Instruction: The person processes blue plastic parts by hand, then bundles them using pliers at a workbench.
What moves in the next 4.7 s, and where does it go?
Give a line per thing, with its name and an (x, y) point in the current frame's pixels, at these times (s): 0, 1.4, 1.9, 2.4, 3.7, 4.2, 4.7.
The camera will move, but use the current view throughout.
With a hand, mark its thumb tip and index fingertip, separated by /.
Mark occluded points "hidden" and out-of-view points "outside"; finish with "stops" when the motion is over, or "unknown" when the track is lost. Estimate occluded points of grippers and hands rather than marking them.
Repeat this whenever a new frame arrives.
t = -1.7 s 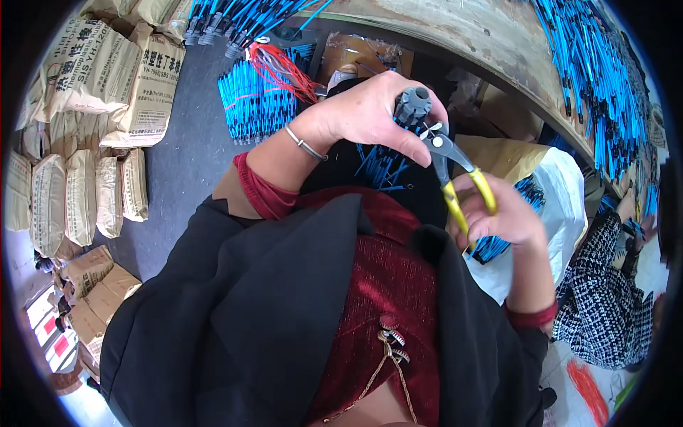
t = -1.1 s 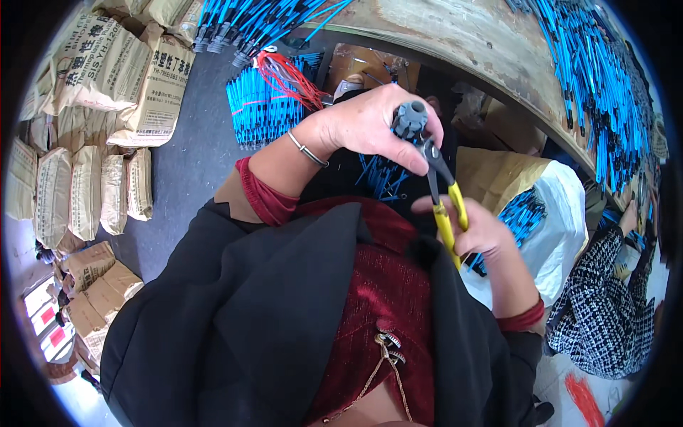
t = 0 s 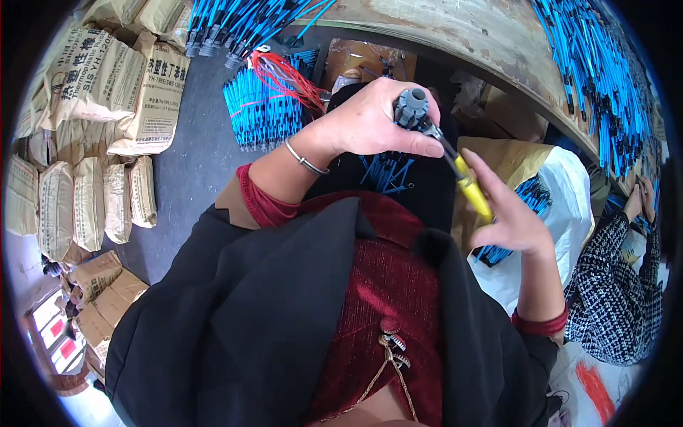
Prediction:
yellow-handled pliers: (461, 173) (523, 48) hidden hidden (519, 58) stops
bundle of blue plastic ribs: (393, 153) (331, 163) (268, 175) (266, 175) (250, 166) (424, 167) (437, 186)
left hand: (431, 158)/(436, 130) (357, 142)/(357, 111) (262, 144)/(258, 126) (262, 150)/(261, 133) (149, 183)/(153, 179) (308, 106)/(328, 105) (400, 121)/(402, 110)
right hand: (477, 226)/(458, 171) (529, 67)/(541, 53) unknown

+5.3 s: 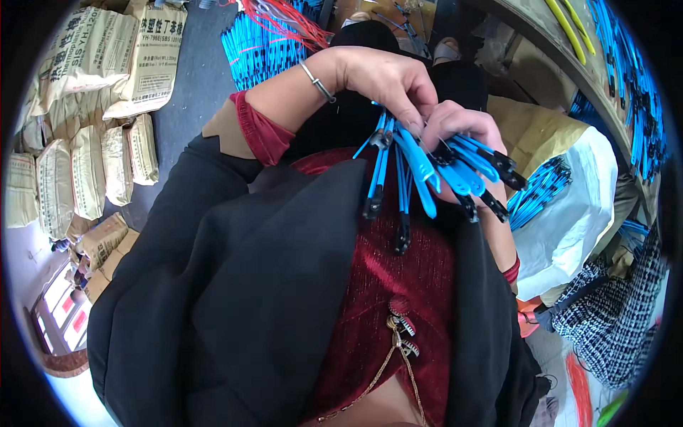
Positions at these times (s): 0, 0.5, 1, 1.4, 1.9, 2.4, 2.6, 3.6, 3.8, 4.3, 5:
bundle of blue plastic ribs: (429, 165) (439, 152) (439, 139) (442, 135) (446, 133) (451, 86) (450, 80) (398, 101) (390, 94) (409, 100) (414, 102)
left hand: (417, 135)/(417, 134) (423, 137)/(430, 135) (412, 110)/(408, 113) (414, 103)/(415, 108) (421, 107)/(425, 111) (424, 89)/(438, 67) (425, 97)/(437, 72) (382, 109)/(393, 94) (388, 105)/(396, 93) (407, 107)/(415, 95) (410, 117)/(424, 100)
right hand: (422, 172)/(440, 127) (420, 135)/(480, 76) (445, 126)/(499, 85) (443, 118)/(496, 83) (445, 109)/(495, 81) (449, 73)/(486, 54) (441, 79)/(473, 48) (419, 147)/(450, 45) (402, 127)/(420, 70) (408, 124)/(409, 92) (393, 100)/(396, 72)

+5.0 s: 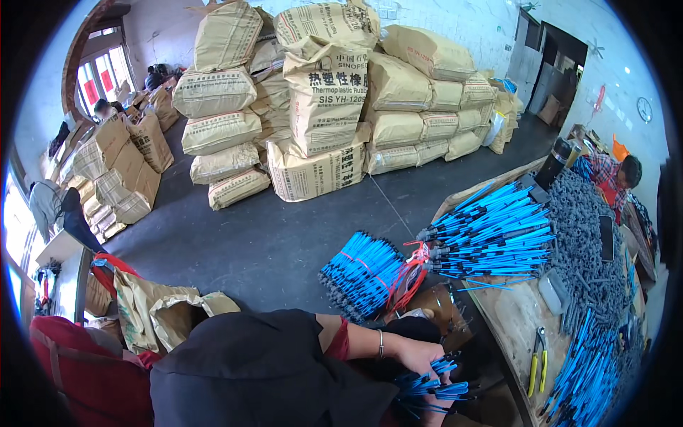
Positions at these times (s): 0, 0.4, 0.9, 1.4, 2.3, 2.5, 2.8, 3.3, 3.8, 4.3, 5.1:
right hand: (419, 377)/(432, 366) (417, 373)/(430, 363) (423, 387)/(437, 369) (427, 394)/(442, 369) (421, 397)/(432, 373) (424, 393)/(438, 370) (426, 389)/(440, 371) (426, 390)/(441, 370) (433, 384)/(441, 373) (434, 389)/(445, 380) (418, 378)/(427, 369)

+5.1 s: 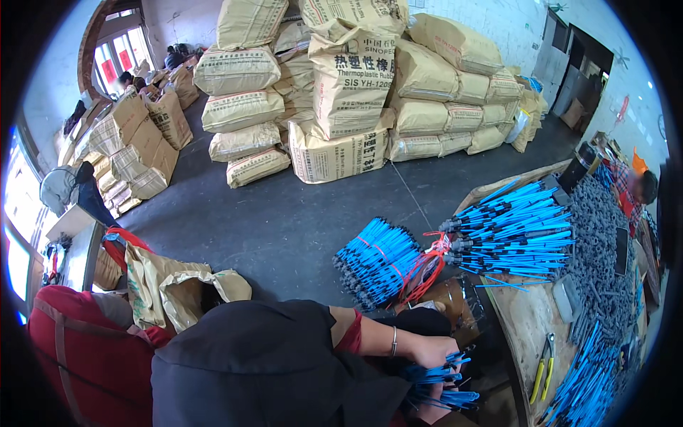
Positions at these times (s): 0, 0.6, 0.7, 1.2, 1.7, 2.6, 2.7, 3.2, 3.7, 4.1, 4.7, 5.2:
bundle of blue plastic ribs: (440, 384) (442, 374) (436, 374) (448, 386) (448, 395) (458, 394) (458, 393) (448, 391) (454, 392) (449, 386) (424, 378) (425, 379)
gray slotted plastic hub: hidden hidden hidden hidden hidden hidden hidden hidden hidden (569, 317) (448, 362) (449, 368)
left hand: (449, 379)/(450, 378) (446, 375)/(451, 365) (445, 373)/(451, 364) (514, 405)/outside (583, 386)/(598, 379) (587, 328)/(588, 327) (596, 311)/(599, 311) (583, 328)/(588, 331) (600, 284)/(608, 281) (581, 328)/(598, 301) (443, 359)/(459, 360) (448, 363)/(467, 363)
right hand: (427, 372)/(436, 364) (433, 373)/(440, 369) (427, 373)/(435, 370) (441, 385)/(447, 382) (444, 392)/(448, 386) (455, 393)/(458, 390) (456, 392)/(459, 389) (447, 389)/(452, 385) (455, 390)/(455, 386) (446, 386)/(453, 382) (419, 378)/(430, 378) (419, 378)/(431, 376)

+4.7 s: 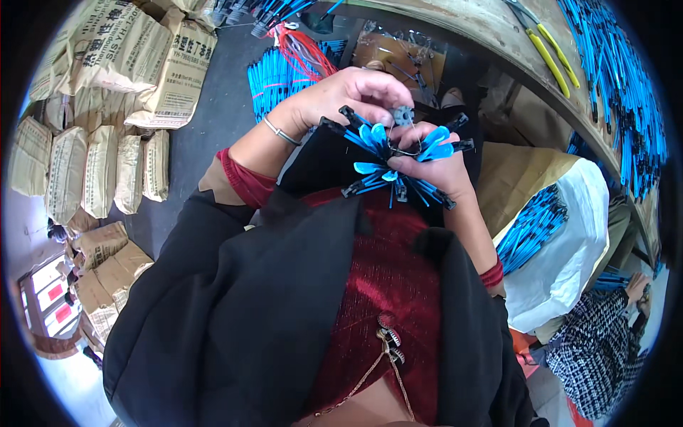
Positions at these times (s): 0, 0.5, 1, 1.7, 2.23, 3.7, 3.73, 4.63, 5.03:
bundle of blue plastic ribs: (397, 158) (402, 157) (407, 148) (426, 127) (416, 145) (446, 158) (447, 157) (436, 157) (419, 146)
gray slotted plastic hub: (401, 116) (408, 124) (411, 129) (429, 112) (416, 132) (446, 139) (447, 139) (436, 149) (425, 136)
left hand: (390, 119)/(414, 101) (397, 120)/(426, 98) (398, 128)/(419, 119) (396, 134)/(427, 110) (382, 157)/(419, 121) (439, 152)/(449, 131) (439, 151)/(449, 131) (419, 156)/(448, 132) (412, 129)/(462, 93)
right hand: (391, 164)/(404, 152) (393, 162)/(406, 147) (395, 152)/(414, 136) (403, 135)/(430, 125) (397, 150)/(424, 136) (447, 157)/(453, 145) (447, 156)/(454, 145) (436, 168)/(432, 131) (419, 165)/(404, 109)

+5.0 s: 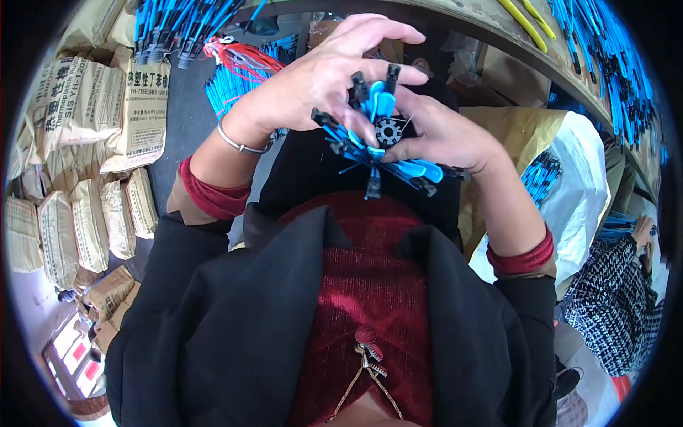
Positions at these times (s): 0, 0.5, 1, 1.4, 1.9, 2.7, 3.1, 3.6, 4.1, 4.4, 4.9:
yellow-handled pliers: (524, 15) (524, 15) (524, 15) (524, 15) (524, 15) (524, 15) (524, 15) outside hidden (492, 146) (509, 104)
bundle of blue plastic ribs: (384, 144) (389, 119) (376, 120) (383, 119) (395, 125) (389, 103) (389, 101) (383, 120) (377, 121) (373, 92) (375, 104)
gray slotted plastic hub: (388, 131) (397, 113) (379, 121) (378, 116) (386, 124) (383, 110) (373, 99) (367, 116) (353, 113) hidden hidden
left hand: (373, 127)/(421, 74) (345, 125)/(347, 80) (382, 139)/(376, 106) (385, 132)/(378, 108) (395, 143)/(387, 113) (398, 132)/(394, 111) (388, 115)/(390, 102) (388, 132)/(391, 123) (373, 129)/(370, 112) (371, 103)/(372, 91) (381, 121)/(380, 108)
right hand: (390, 163)/(360, 104) (381, 141)/(386, 88) (375, 142)/(386, 94) (404, 116)/(444, 62) (397, 140)/(397, 125) (402, 134)/(399, 121) (475, 91)/(484, 76) (488, 9)/outside (529, 13)/outside (428, 170)/(452, 100) (466, 138)/(490, 84)

